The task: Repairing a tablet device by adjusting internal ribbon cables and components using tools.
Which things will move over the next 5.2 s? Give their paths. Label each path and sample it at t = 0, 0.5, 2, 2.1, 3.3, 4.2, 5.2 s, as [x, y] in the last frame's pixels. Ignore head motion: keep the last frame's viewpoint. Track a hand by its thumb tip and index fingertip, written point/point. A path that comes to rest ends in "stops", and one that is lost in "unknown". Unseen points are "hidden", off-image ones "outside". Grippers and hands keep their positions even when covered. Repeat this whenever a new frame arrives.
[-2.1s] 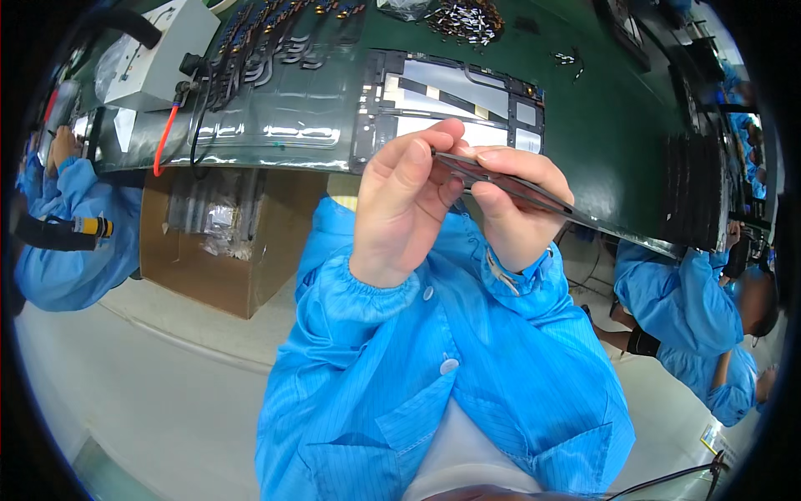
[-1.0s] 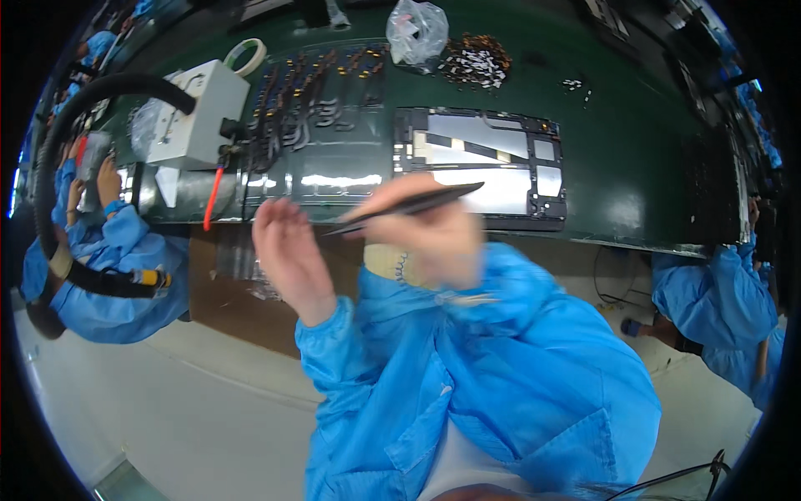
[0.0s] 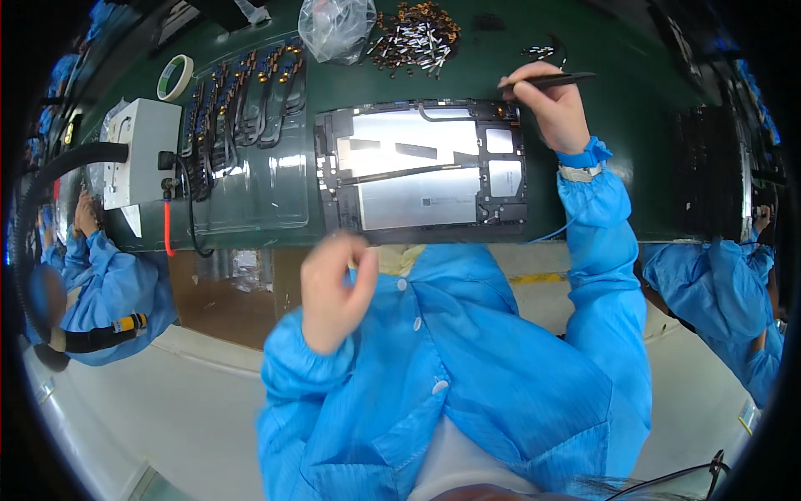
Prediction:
black tweezers: [551, 80] [483, 91] [626, 104] [624, 104] [629, 102] [653, 155] [570, 138]
opened tablet chassis: [422, 169] [422, 169] outside outside outside stops
opened tablet chassis: hidden hidden outside outside outside [470, 164] [443, 172]
left hand: [379, 262]/[368, 246] [350, 270]/[381, 265] outside outside outside [353, 145]/[363, 139] [399, 254]/[363, 204]
right hand: [516, 89]/[509, 81] [470, 128]/[460, 117] [603, 100]/[607, 95] [599, 102]/[603, 96] [612, 103]/[614, 95] [640, 151]/[641, 143] [549, 141]/[548, 131]

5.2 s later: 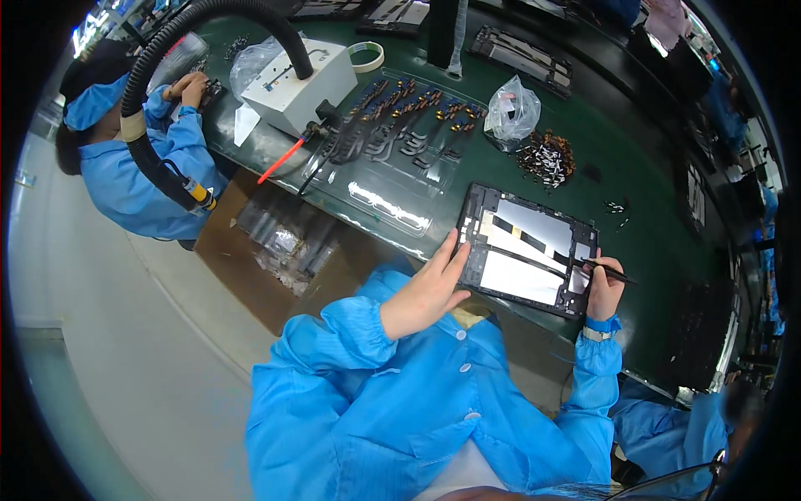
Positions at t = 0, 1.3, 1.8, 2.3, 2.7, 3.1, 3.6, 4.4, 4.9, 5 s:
black tweezers: [608, 271] [576, 217] [577, 217] [577, 217] [586, 213] [625, 225] [619, 336] [538, 307] [516, 292] [501, 303]
left hand: [465, 293]/[467, 242] [524, 215]/[541, 201] [526, 214]/[538, 198] [526, 215]/[538, 198] [516, 249]/[531, 226] [481, 298]/[497, 287] [455, 118]/[462, 109] [439, 195]/[459, 190] [480, 314]/[492, 311] [484, 299]/[495, 296]
right hand: [593, 267]/[596, 260] [551, 214]/[552, 207] [553, 214]/[553, 206] [552, 216]/[552, 208] [560, 210]/[560, 200] [614, 218]/[606, 205] [595, 320]/[592, 319] [515, 291]/[493, 280] [491, 280]/[488, 263] [485, 289]/[487, 268]

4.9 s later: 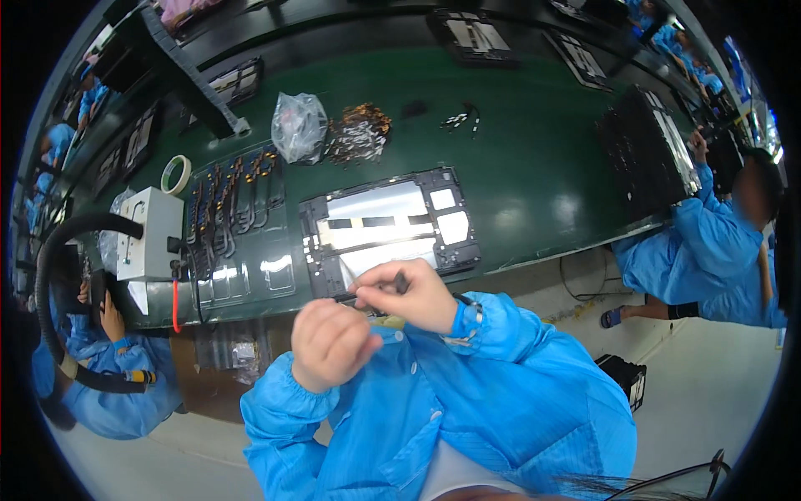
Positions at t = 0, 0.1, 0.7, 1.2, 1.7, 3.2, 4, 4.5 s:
black tweezers: [396, 284] [390, 304] [386, 339] [393, 334] [377, 338] [400, 334] [395, 339] [393, 348]
black ribbon cable: hidden [346, 284] [347, 283] [342, 285] [335, 293] [352, 320] [333, 307] [342, 321]
left hand: [374, 328]/[373, 324] [367, 315]/[366, 310] [346, 316]/[343, 305] [338, 321]/[337, 306] [327, 333]/[324, 317] [323, 321]/[309, 312] [327, 308]/[318, 307] [249, 305]/[246, 299]
right hand: [363, 293]/[351, 280] [366, 303]/[353, 286] [366, 324]/[355, 306] [362, 323]/[352, 308] [347, 331]/[336, 314] [376, 348]/[358, 336] [346, 323]/[338, 310] [351, 329]/[344, 318]

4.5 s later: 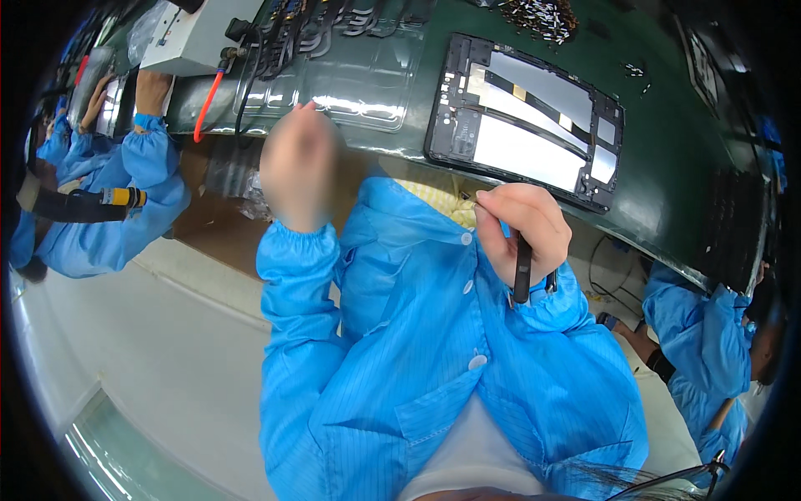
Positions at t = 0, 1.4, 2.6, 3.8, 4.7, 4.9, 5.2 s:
black tweezers: [522, 263] [551, 124] [648, 140] [629, 144] [638, 135] [647, 137] [585, 104]
black ribbon cable: [471, 198] [561, 60] [600, 92] [595, 98] [610, 109] [596, 91] [596, 91]
left hand: [320, 125]/[319, 115] [522, 71]/[572, 43] [509, 91]/[555, 78] [518, 91]/[551, 91] [535, 108]/[539, 102] [529, 88]/[555, 77] [579, 233]/[663, 195]
right hand: [472, 212]/[482, 197] [567, 111]/[564, 87] [625, 122]/[634, 113] [614, 131]/[620, 117] [626, 124]/[634, 111] [635, 123]/[642, 105] [597, 106]/[585, 75]

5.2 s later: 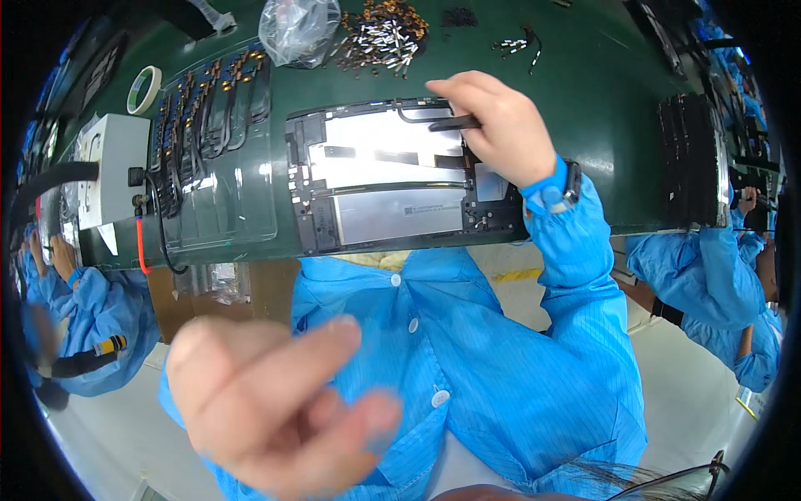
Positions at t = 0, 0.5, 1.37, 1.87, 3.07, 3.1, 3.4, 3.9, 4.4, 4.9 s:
black tweezers: [457, 123] [436, 120] [432, 149] hidden [486, 93] [466, 93] [448, 116] [468, 139] [566, 200] [623, 97]
opened tablet chassis: [400, 175] [400, 175] [407, 183] [552, 207] [411, 158] [407, 158] [413, 164] [408, 177] [423, 181] [539, 1]
black foam pad: hidden [264, 218] [264, 218] [264, 218] [264, 218] [265, 216] [272, 200] [283, 174] [296, 149] [563, 28]
left hand: [340, 355]/[384, 326] [313, 384]/[324, 380] [401, 267]/[425, 252] [514, 272]/[521, 207] [475, 254]/[478, 221] [466, 244]/[472, 215] [432, 213]/[448, 200] [319, 268]/[313, 238] [320, 274]/[310, 239] outside
right hand: [473, 117]/[445, 91] [459, 112]/[417, 95] [447, 140]/[420, 118] [537, 70]/[532, 33] [500, 93]/[451, 53] [492, 99]/[443, 66] [468, 120]/[431, 96] [484, 129]/[448, 96] [535, 195]/[536, 158] [639, 85]/[630, 68]

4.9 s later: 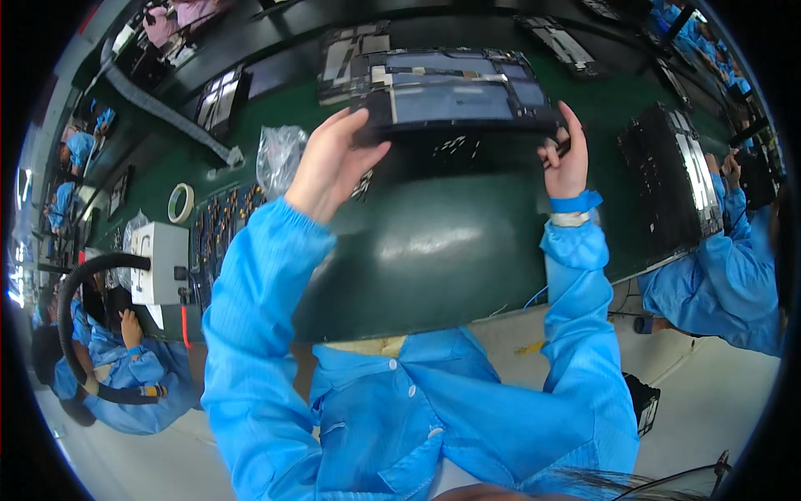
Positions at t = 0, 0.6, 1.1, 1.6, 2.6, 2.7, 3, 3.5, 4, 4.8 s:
black tweezers: [559, 145] [552, 167] [553, 168] [563, 163] [507, 272] [506, 290] [491, 301] [477, 302] [498, 137] [406, 116]
opened tablet chassis: [453, 90] [459, 52] [460, 54] [436, 54] stops
opened tablet chassis: [350, 58] [350, 58] [350, 58] [324, 60] [377, 267] [381, 279] [380, 273] [371, 275] [382, 275] [382, 275]
left hand: [366, 113]/[363, 105] [412, 58]/[406, 59] [419, 63]/[410, 66] [333, 86]/[326, 82] [309, 290]/[320, 274] [316, 299]/[324, 281] [333, 301]/[302, 271] [325, 334]/[299, 305] [384, 263]/[367, 232] [352, 236]/[335, 219]
right hand: [569, 126]/[560, 111] [538, 154]/[537, 139] [539, 156]/[532, 146] [543, 152]/[539, 144] [482, 280]/[494, 223] [475, 304]/[487, 244] [467, 306]/[489, 256] [463, 313]/[468, 261] [458, 136]/[446, 150] [381, 131]/[375, 114]

